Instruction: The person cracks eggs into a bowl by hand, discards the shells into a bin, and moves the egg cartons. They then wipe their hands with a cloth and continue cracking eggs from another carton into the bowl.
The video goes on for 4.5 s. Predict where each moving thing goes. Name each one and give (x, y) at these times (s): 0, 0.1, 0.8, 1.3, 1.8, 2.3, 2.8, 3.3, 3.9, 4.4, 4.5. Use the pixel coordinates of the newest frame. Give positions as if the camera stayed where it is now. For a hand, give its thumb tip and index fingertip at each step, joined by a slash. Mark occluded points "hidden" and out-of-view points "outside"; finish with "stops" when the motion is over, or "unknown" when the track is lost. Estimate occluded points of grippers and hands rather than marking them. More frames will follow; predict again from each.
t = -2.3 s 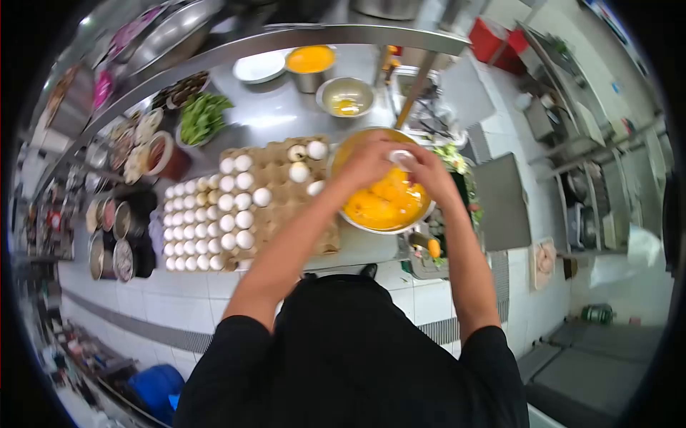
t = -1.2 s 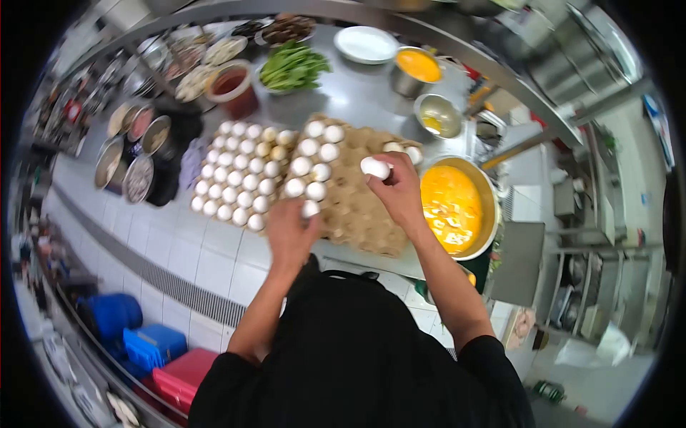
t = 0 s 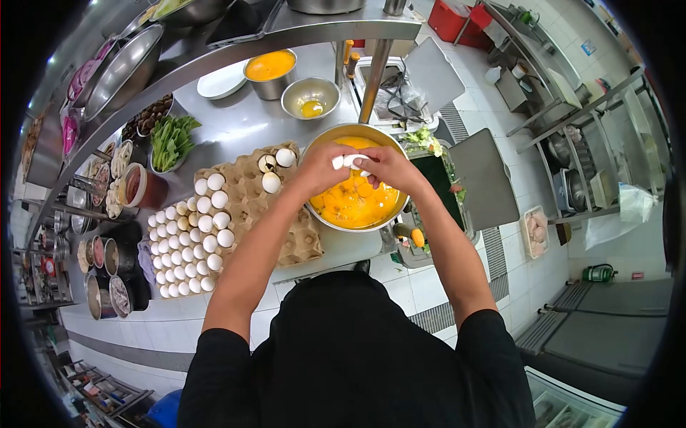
white egg: (338, 163) (340, 164) (419, 103) (368, 144) hidden hidden hidden hidden hidden hidden hidden
white egg: (215, 181) (215, 181) (215, 181) (215, 181) (215, 181) (215, 183) (310, 133) (389, 103) (383, 144) hidden hidden
white egg: (202, 186) (202, 186) (202, 186) (202, 186) (202, 186) (201, 185) (175, 185) (314, 123) (344, 148) (423, 101) (424, 100)
left hand: (347, 170)/(352, 154) (345, 171)/(352, 154) (362, 115)/(364, 114) (359, 151)/(366, 133) (249, 151)/(239, 138) (196, 186)/(190, 181) (159, 177)/(165, 172) (333, 123)/(335, 114) (352, 157)/(359, 138) (371, 106)/(372, 107) (361, 108)/(361, 107)
right hand: (355, 162)/(353, 162) (357, 166)/(360, 155) (418, 101)/(423, 94) (369, 139)/(360, 137) (422, 146)/(432, 129) (214, 191)/(206, 179) (300, 133)/(306, 121) (390, 94)/(385, 91) (374, 150)/(384, 140) (411, 97)/(419, 92) (406, 92)/(411, 90)

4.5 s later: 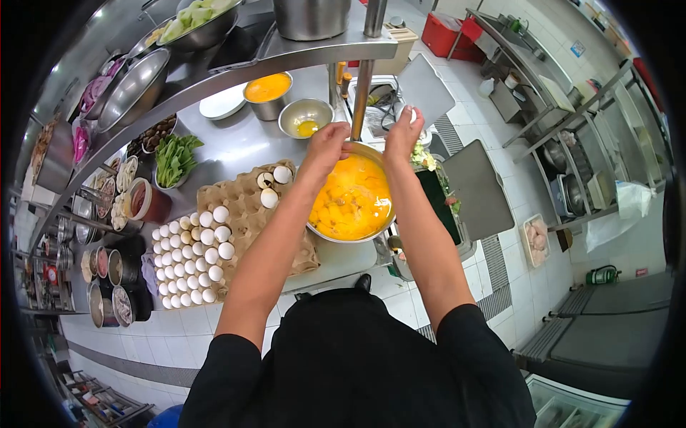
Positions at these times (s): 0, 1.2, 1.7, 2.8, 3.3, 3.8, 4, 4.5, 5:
white egg: (221, 214) (221, 214) (217, 202) (349, 166) (391, 141) hidden hidden hidden hidden
white egg: (206, 218) (206, 218) (204, 219) (328, 163) (359, 150) (402, 114) (374, 114) (357, 167) hidden
left hand: (349, 126)/(351, 125) (200, 212)/(193, 209) (197, 219)/(196, 216) (343, 173)/(346, 158) (373, 154)/(374, 125) (350, 138)/(352, 138) (348, 138)/(347, 134) (348, 177)/(360, 158) (201, 255)/(195, 253)
right hand: (393, 109)/(399, 106) (285, 188)/(289, 172) (215, 210)/(210, 200) (349, 157)/(342, 163) (382, 147)/(387, 132) (400, 108)/(399, 104) (373, 108)/(371, 105) (355, 175)/(353, 170) (327, 185)/(332, 174)

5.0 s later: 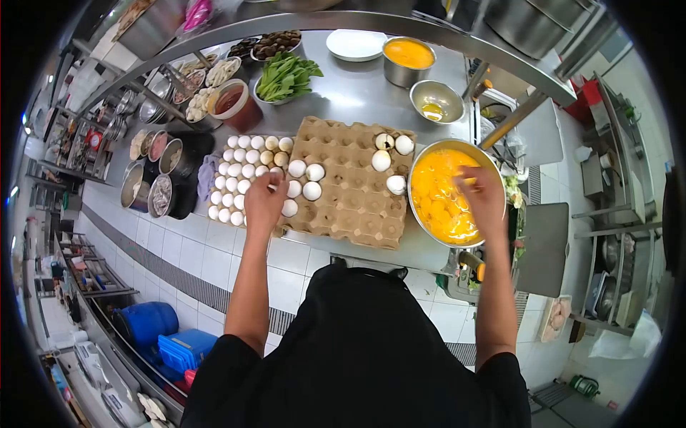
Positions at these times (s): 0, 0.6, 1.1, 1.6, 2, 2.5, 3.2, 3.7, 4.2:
white egg: (312, 190) (326, 190) (506, 138) (485, 179) hidden hidden hidden hidden hidden
white egg: (293, 188) (269, 179) (426, 149) (456, 164) (532, 185) (509, 140) (506, 180) hidden hidden
white egg: (288, 208) (288, 208) (288, 208) (288, 208) (288, 208) (288, 208) (288, 208) (288, 208) (311, 196)
left hand: (288, 185)/(280, 179) (261, 182)/(261, 167) (444, 147)/(448, 139) (465, 176)/(476, 159) (540, 154)/(535, 163) (486, 146)/(484, 138) (491, 189)/(507, 171) (302, 167)/(290, 162) (289, 168)/(287, 162)
right hand: (456, 182)/(462, 173) (327, 202)/(327, 183) (514, 135)/(511, 132) (482, 178)/(480, 173) (530, 193)/(541, 175) (512, 136)/(510, 131) (511, 180)/(508, 170) (343, 211)/(346, 195) (311, 203)/(308, 187)

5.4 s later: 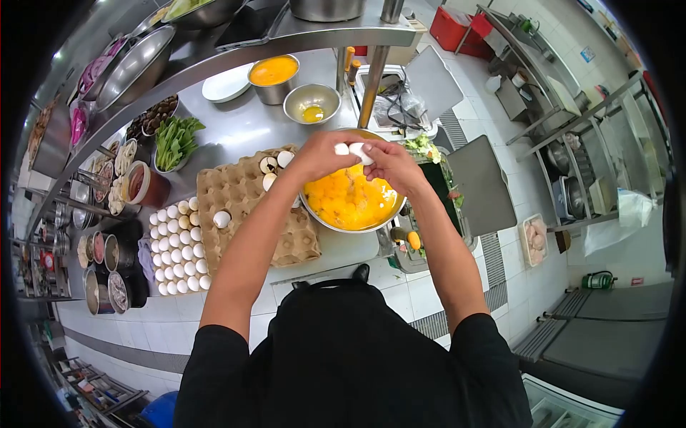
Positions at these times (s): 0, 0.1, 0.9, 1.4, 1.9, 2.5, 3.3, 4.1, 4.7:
white egg: (341, 149) (336, 157) (417, 110) (366, 145) (403, 143) hidden hidden hidden hidden
white egg: (222, 218) (222, 218) (222, 218) (222, 218) (222, 218) (216, 216) (372, 122) (439, 124) hidden
left hand: (357, 161)/(362, 146) (348, 165)/(353, 149) (358, 117)/(361, 117) (361, 152)/(369, 135) (339, 164)/(344, 138) (213, 217)/(202, 211) (310, 135)/(312, 133) (312, 135)/(316, 132) (208, 234)/(207, 230)
right hand: (366, 145)/(356, 145) (360, 154)/(353, 152) (414, 104)/(420, 103) (368, 138)/(358, 142) (400, 143)/(398, 134) (336, 176)/(336, 164) (379, 124)/(372, 113) (446, 129)/(445, 117) (321, 258)/(326, 244)

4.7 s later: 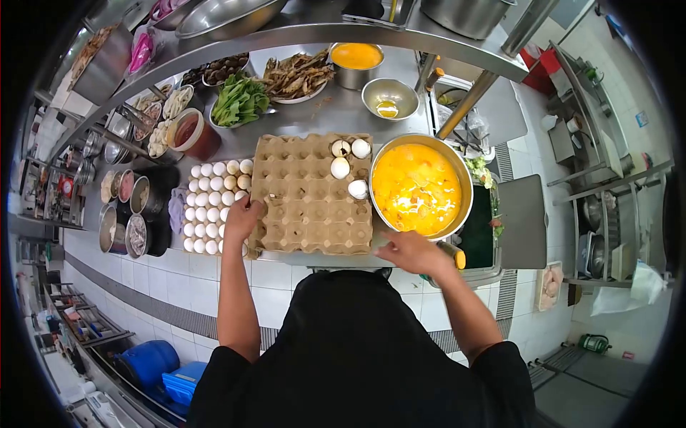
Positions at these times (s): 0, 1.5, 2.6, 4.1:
brown cardboard egg tray: (314, 194) (293, 174) (473, 226) (474, 223)
left hand: (258, 203)/(257, 197) (222, 204)/(228, 196) (396, 210)/(393, 189) (266, 204)/(257, 195)
right hand: (378, 257)/(382, 243) (365, 233)/(371, 208) (472, 270)/(481, 264) (514, 188)/(514, 184)

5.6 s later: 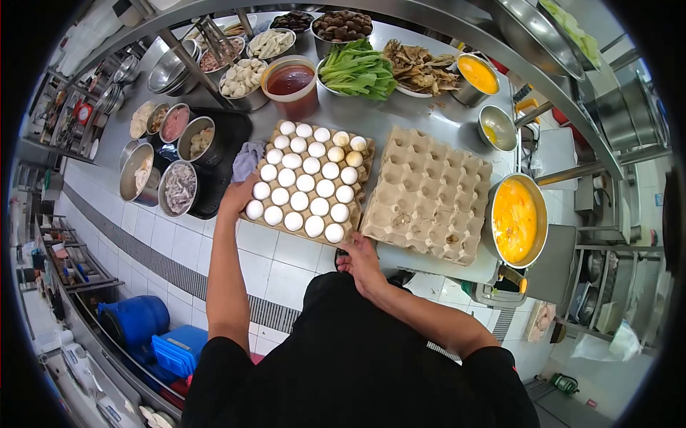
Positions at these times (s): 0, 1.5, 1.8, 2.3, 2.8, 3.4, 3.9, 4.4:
cardboard tray full of eggs: (308, 181) (437, 193) (433, 192) (432, 191) stops
white egg: (334, 232) (334, 232) (334, 232) (334, 232) (453, 253) (554, 214) (555, 182) (522, 202)
white egg: (340, 212) (340, 212) (340, 212) (340, 212) (473, 235) (478, 196) (541, 183) (527, 201)
left hand: (256, 173)/(254, 188) (378, 191)/(375, 185) (384, 189)/(382, 181) (386, 191)/(384, 182) (481, 232)/(490, 220) (500, 204)/(503, 192) (553, 197)/(552, 181) (538, 218)/(543, 208)
right hand: (343, 242)/(349, 235) (477, 253)/(491, 245) (482, 256)/(482, 245) (478, 257)/(477, 245) (470, 271)/(475, 256) (570, 219)/(565, 208) (570, 187)/(567, 180) (541, 218)/(535, 207)

